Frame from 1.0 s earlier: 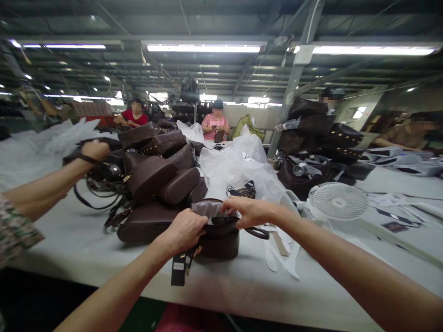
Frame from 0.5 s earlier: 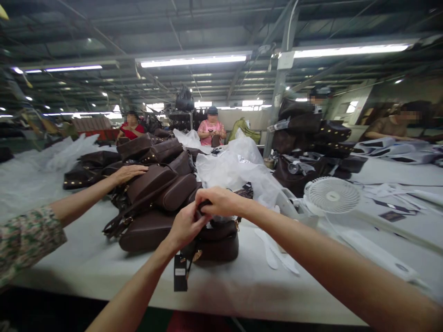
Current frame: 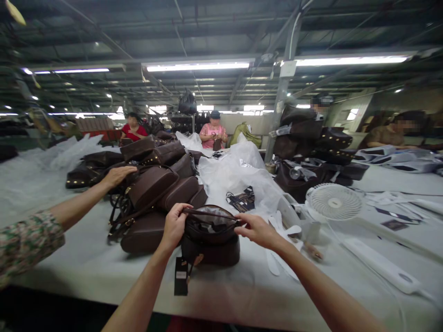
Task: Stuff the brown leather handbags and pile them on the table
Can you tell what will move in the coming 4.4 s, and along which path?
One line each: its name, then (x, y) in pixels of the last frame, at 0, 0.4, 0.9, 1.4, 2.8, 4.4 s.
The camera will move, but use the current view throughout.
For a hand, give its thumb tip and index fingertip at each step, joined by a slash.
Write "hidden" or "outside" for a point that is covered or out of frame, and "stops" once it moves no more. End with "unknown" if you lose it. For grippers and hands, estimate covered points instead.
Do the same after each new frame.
small brown leather handbag: (211, 240) (214, 240) (216, 244) (212, 239) (216, 256) (216, 258)
left hand: (186, 213)/(192, 209) (191, 215)/(190, 214) (188, 228)/(191, 225) (184, 207)/(184, 209) (191, 220)/(191, 212) (238, 257)/(233, 260)
right hand: (235, 228)/(231, 220) (239, 222)/(235, 224) (239, 227)/(236, 225) (237, 224)/(234, 223) (239, 243)/(234, 238) unknown

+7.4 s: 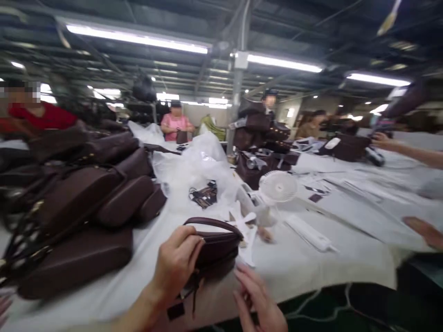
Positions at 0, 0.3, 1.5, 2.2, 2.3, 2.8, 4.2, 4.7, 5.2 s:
small brown leather handbag: (213, 249) (187, 262) (208, 260) (209, 264) (209, 264) (207, 266) (208, 262) (202, 255) (202, 248)
left hand: (198, 241)/(201, 246) (173, 245)/(179, 238) (216, 320)/(214, 268) (215, 320)/(216, 289) (218, 321)/(215, 289) (217, 314)/(214, 266) (207, 268)/(207, 260) (197, 265)/(198, 240) (196, 266)/(192, 238)
right hand: (235, 293)/(228, 273) (200, 252)/(198, 237) (218, 263)/(212, 259) (212, 273)/(215, 281) (216, 269)/(217, 274) (217, 285)/(214, 291) (213, 222)/(215, 231) (204, 241)/(210, 250) (182, 259)/(190, 273)

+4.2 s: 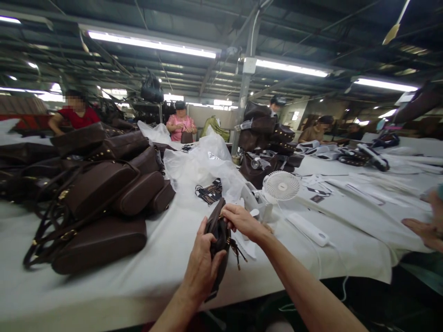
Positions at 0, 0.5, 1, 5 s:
small brown leather handbag: (217, 244) (214, 237) (213, 231) (300, 179)
left hand: (216, 250)/(216, 243) (209, 246)/(210, 224) (207, 247)/(203, 224) unknown
right hand: (222, 212)/(223, 219) (215, 225)/(220, 233) (198, 238)/(204, 249) (216, 191)/(213, 193)

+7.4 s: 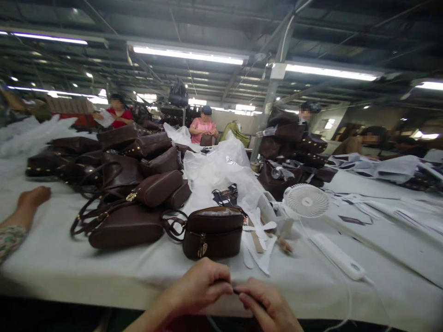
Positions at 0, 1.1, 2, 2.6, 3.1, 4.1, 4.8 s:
black hang tag with string: (236, 290) hidden (187, 256) (171, 247) (171, 245) (174, 247) (180, 238)
left hand: (228, 290)/(225, 300) (192, 235)/(191, 219) (178, 225)/(182, 229) (177, 226)/(178, 227) (176, 225)/(174, 226) (173, 246)/(173, 235) (157, 232)/(160, 234)
right hand: (238, 294)/(234, 304) (191, 207)/(194, 209) (186, 217)/(183, 219) (183, 220)/(184, 224) (184, 220)/(185, 224) (179, 246)/(183, 243) (188, 235)/(198, 240)

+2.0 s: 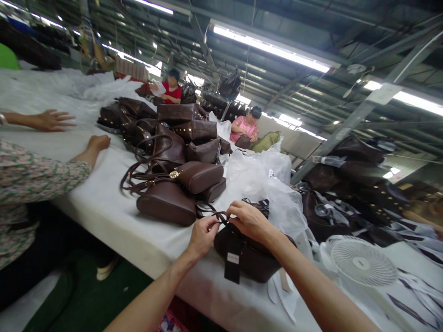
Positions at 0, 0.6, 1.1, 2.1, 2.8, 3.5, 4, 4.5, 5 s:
small brown leather handbag: (253, 251) (255, 252) (255, 251) (262, 248) stops
black hang tag with string: (233, 265) (216, 245) (217, 244) (221, 249) (239, 248) (235, 238) (230, 236) (234, 241) (222, 262)
left hand: (220, 224)/(223, 230) (219, 224)/(219, 225) (220, 223)/(216, 223) (213, 244)/(214, 232) (205, 224)/(206, 227) (208, 246)/(210, 244) (214, 253)/(217, 239) (218, 258)/(222, 238) (202, 273)/(208, 256)
right hand: (229, 219)/(225, 219) (225, 220)/(224, 224) (226, 221)/(225, 224) (218, 245)/(215, 242) (239, 244)/(242, 251) (227, 233)/(228, 244) (224, 237)/(219, 241) (220, 249)/(219, 251) (245, 229)/(239, 229)

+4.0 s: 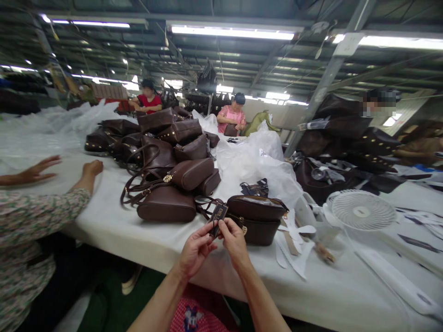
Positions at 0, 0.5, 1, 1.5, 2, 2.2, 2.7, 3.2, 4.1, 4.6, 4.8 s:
small brown leather handbag: (255, 219) (255, 219) (255, 223) (245, 222) (248, 226) (252, 235) (254, 241) (254, 239) (268, 242) (269, 242) (267, 247)
black hang tag with string: (218, 218) (222, 220) (216, 242) (206, 269) (216, 270) stops
left hand: (212, 237)/(215, 225) (215, 240)/(218, 222) (205, 257)/(211, 242) (188, 289)/(196, 280) (221, 223)/(223, 216) (224, 216)/(223, 208) (225, 200)/(226, 192) (204, 217)/(199, 184) (180, 190)/(186, 192) (194, 148)/(200, 147) (223, 110)/(229, 116)
right hand: (219, 221)/(217, 226) (219, 233)/(218, 235) (236, 210)/(233, 210) (240, 210)/(235, 202) (241, 213)/(240, 213) (239, 216)/(240, 218) (239, 218)/(237, 220) (239, 218)/(239, 220) (250, 216)/(248, 217) (250, 213)/(245, 210) (250, 204)/(247, 191)

